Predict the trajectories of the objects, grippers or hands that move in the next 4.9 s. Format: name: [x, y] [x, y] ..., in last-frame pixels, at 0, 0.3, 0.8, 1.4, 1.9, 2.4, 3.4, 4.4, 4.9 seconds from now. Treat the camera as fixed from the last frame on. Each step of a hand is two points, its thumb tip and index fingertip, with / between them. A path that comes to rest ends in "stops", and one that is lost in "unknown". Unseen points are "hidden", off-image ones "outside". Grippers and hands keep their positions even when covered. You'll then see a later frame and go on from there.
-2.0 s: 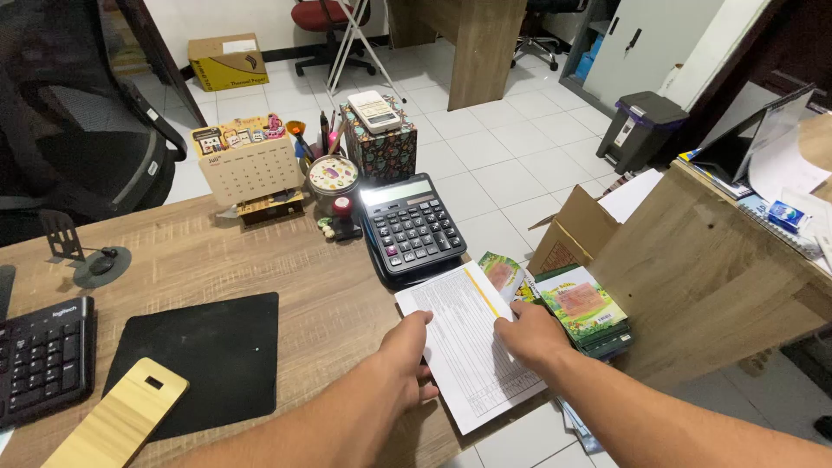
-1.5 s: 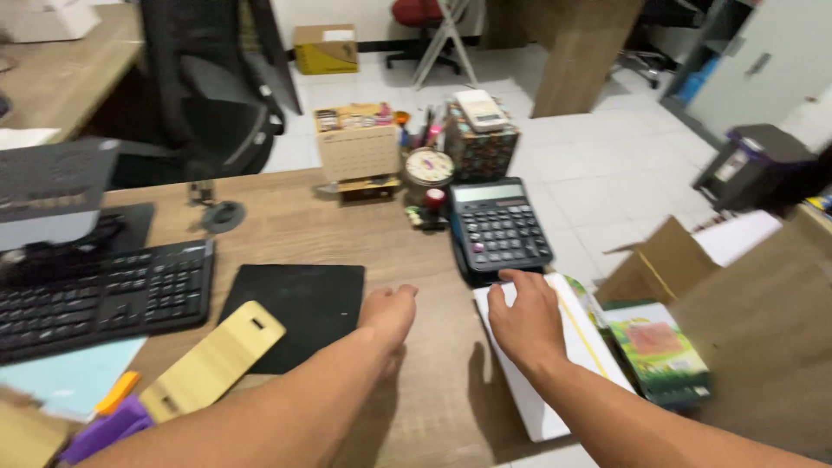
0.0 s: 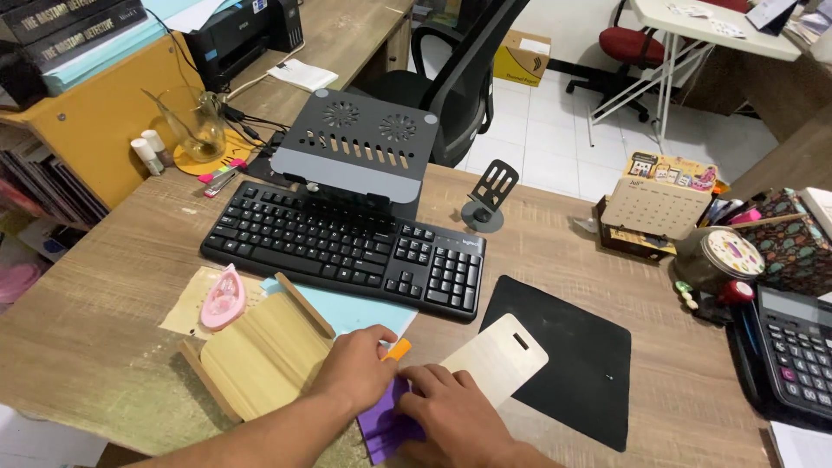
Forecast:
purple folded holder: [386, 423] [393, 385] [430, 349] [468, 354] [492, 356] [506, 340] [514, 344] [542, 348] [621, 361]
small orange and white pad: [398, 350] [382, 321] [399, 323] [431, 311] [491, 349] [506, 340] [512, 345] [545, 341] [634, 340]
left hand: [389, 361]/[392, 342] [378, 319]/[381, 314] [396, 321]/[404, 323] [418, 301]/[427, 302] [475, 336]/[475, 332] [486, 333]/[473, 319] [492, 340]/[476, 307] [516, 343]/[511, 321] [570, 349]/[576, 335]
right hand: [410, 453]/[403, 415] [415, 369]/[415, 367] [451, 345]/[441, 350] [470, 363]/[496, 319] [509, 345]/[504, 319] [529, 339]/[533, 308] [532, 345]/[532, 326] [555, 351]/[545, 334] [638, 351]/[608, 362]

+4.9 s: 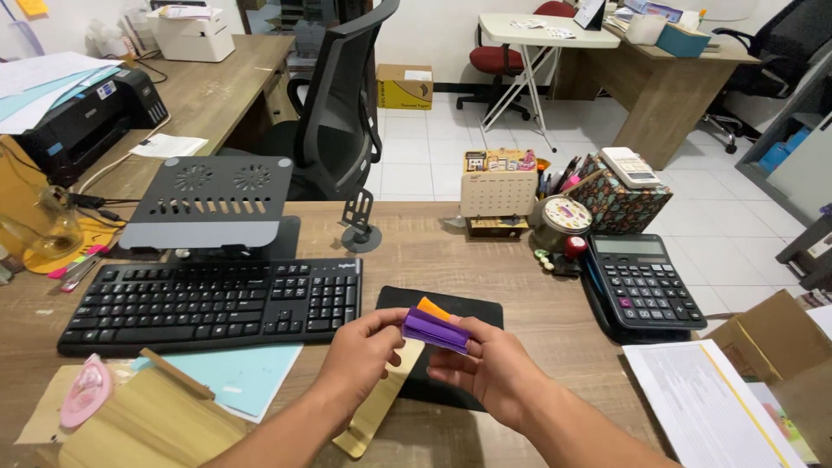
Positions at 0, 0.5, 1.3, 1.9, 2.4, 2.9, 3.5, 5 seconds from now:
purple folded holder: [435, 330] [472, 337] [496, 331] [528, 327] [547, 318] [534, 296] [510, 267] [511, 253]
small orange and white pad: [434, 309] [462, 318] [505, 332] [526, 328] [545, 314] [535, 293] [512, 266] [510, 249]
left hand: [399, 334]/[412, 320] [465, 307]/[460, 328] [488, 301]/[496, 327] [551, 330]/[533, 315] [566, 298]/[554, 298] [548, 274]/[524, 272] [517, 251]/[505, 255] [509, 244]/[504, 248]
right hand: [456, 317]/[441, 335] [506, 334]/[504, 348] [543, 333]/[533, 329] [564, 331]/[557, 321] [584, 308]/[592, 297] [567, 288]/[564, 289] [545, 252]/[541, 255] [536, 252]/[532, 244]

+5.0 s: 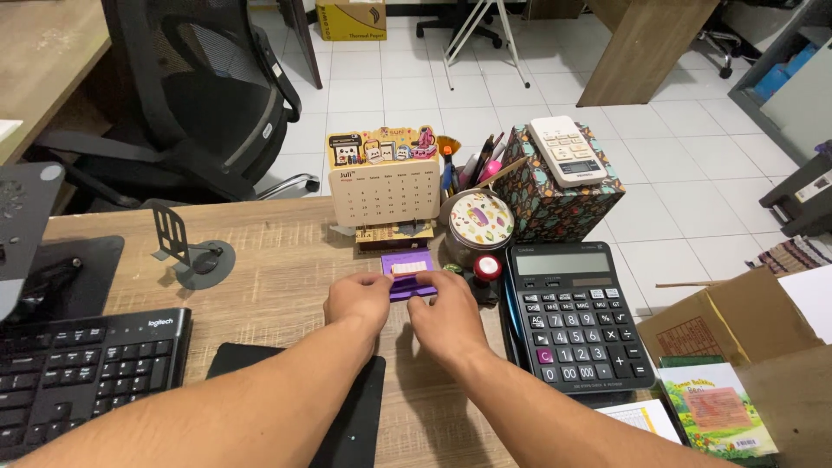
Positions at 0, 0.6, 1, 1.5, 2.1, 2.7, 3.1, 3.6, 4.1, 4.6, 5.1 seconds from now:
gray metal phone stand with a round base: [187, 247] [187, 247] [187, 247] [187, 247] [187, 247] [187, 247] [188, 237] [190, 245] [210, 245] [248, 283] [289, 283]
left hand: [387, 279]/[384, 281] [391, 300]/[372, 286] [405, 293]/[387, 280] [396, 301]/[379, 286] [215, 343]/[219, 327] [92, 267]/[104, 254] [120, 264]/[133, 245] [105, 264]/[125, 245] [72, 243]/[134, 240] [139, 266]/[204, 297] [195, 298]/[243, 283]
right hand: [416, 297]/[417, 279] [412, 302]/[427, 266] [409, 305]/[422, 279] [408, 309]/[419, 283] [233, 353]/[246, 334] [172, 262]/[197, 251] [167, 249]/[191, 240] [177, 239]/[181, 241] [223, 240]/[198, 244] [270, 261]/[248, 294] [286, 283]/[292, 294]

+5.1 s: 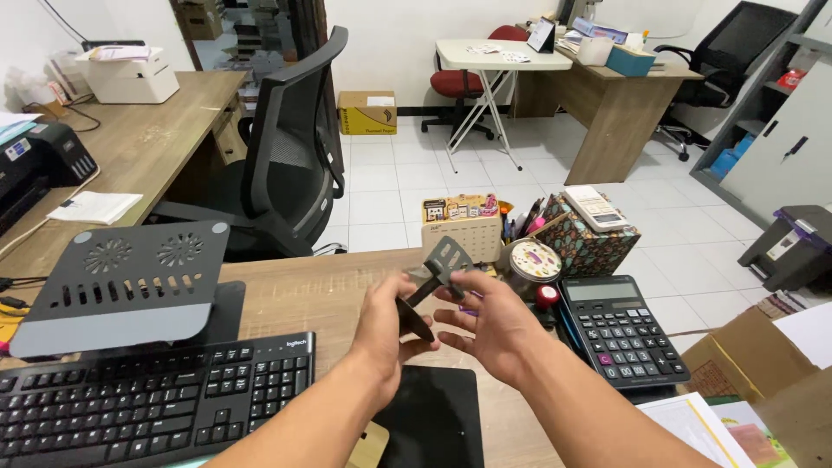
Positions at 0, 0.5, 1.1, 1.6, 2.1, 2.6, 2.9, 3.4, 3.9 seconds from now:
gray metal phone stand with a round base: [432, 286] [464, 286] [466, 289] [464, 305] [434, 309] [432, 303] [434, 301] [426, 296] [428, 282]
left hand: [405, 282]/[414, 281] [465, 306]/[447, 280] [464, 314]/[449, 288] [443, 320]/[444, 293] [412, 304]/[435, 292] [414, 297]/[442, 289] [416, 296]/[450, 299] [406, 295]/[440, 301] [415, 292]/[438, 306]
right hand: [457, 273]/[448, 286] [495, 246]/[491, 224] [487, 264]/[465, 238] [476, 268]/[452, 287] [458, 288]/[450, 305] [447, 284]/[451, 300] [456, 281]/[456, 295] [433, 289]/[429, 300] [433, 277]/[438, 281]

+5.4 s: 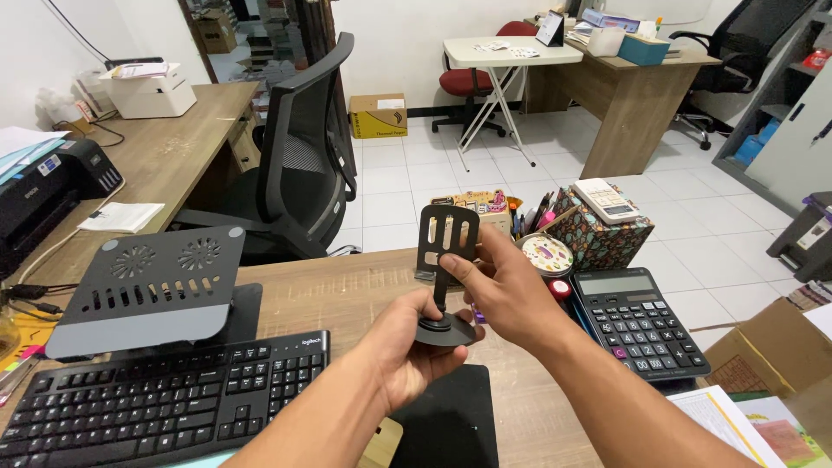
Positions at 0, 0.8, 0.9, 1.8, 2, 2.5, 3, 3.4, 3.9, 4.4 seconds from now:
gray metal phone stand with a round base: [445, 274] [455, 286] [455, 288] [447, 283] [445, 283] [441, 282] [437, 284] [437, 286] [436, 283] [454, 286]
left hand: [436, 309]/[463, 316] [435, 291]/[464, 309] [442, 308]/[460, 314] [444, 303]/[460, 288] [432, 298]/[447, 289] [419, 294]/[441, 292] [420, 283]/[441, 288] [429, 296]/[446, 301] [429, 273]/[453, 288] [440, 277]/[458, 289]
right hand: [444, 263]/[447, 253] [467, 238]/[450, 280] [469, 236]/[451, 278] [458, 217]/[449, 252] [462, 218]/[463, 264] [448, 224]/[450, 273] [447, 229]/[445, 274] [449, 230]/[445, 271] [444, 227]/[436, 268] [467, 270]/[459, 285]

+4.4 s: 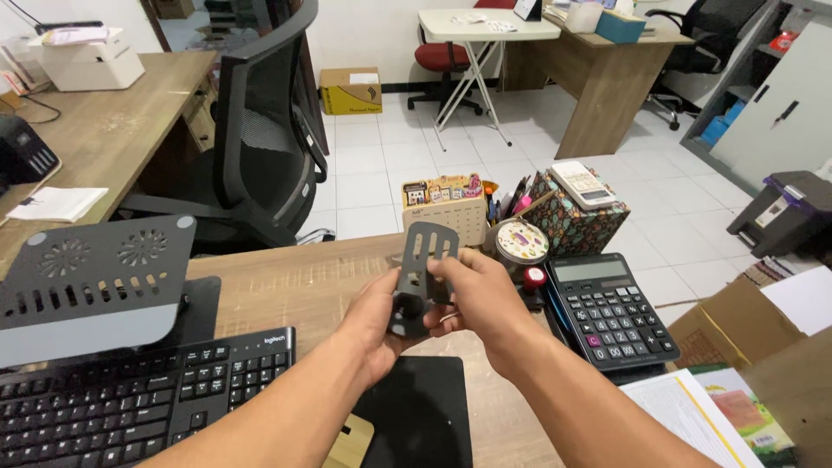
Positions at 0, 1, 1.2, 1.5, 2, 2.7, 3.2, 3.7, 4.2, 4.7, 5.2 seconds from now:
gray metal phone stand with a round base: [420, 278] [402, 281] [385, 258] [376, 240] [372, 236] [379, 237] stops
light wooden slat with slots: [350, 443] [350, 443] [350, 443] [350, 443] [350, 443] [350, 443] [350, 443] [350, 443] outside outside outside
left hand: [407, 267]/[426, 280] [390, 289]/[392, 285] [375, 262]/[375, 258] [364, 241]/[366, 238] [362, 240]/[360, 236] [366, 240]/[369, 238] [367, 242]/[369, 245] [338, 332]/[334, 324] outside/[310, 428] outside outside/[299, 451]
right hand: [434, 261]/[427, 276] [420, 281]/[416, 270] [404, 261]/[403, 248] [385, 245]/[386, 237] [383, 239]/[382, 237] [387, 242]/[389, 239] [386, 247]/[385, 239] [411, 318]/[407, 310] [415, 412]/[412, 395] outside/[330, 463] [389, 445]/[407, 417]

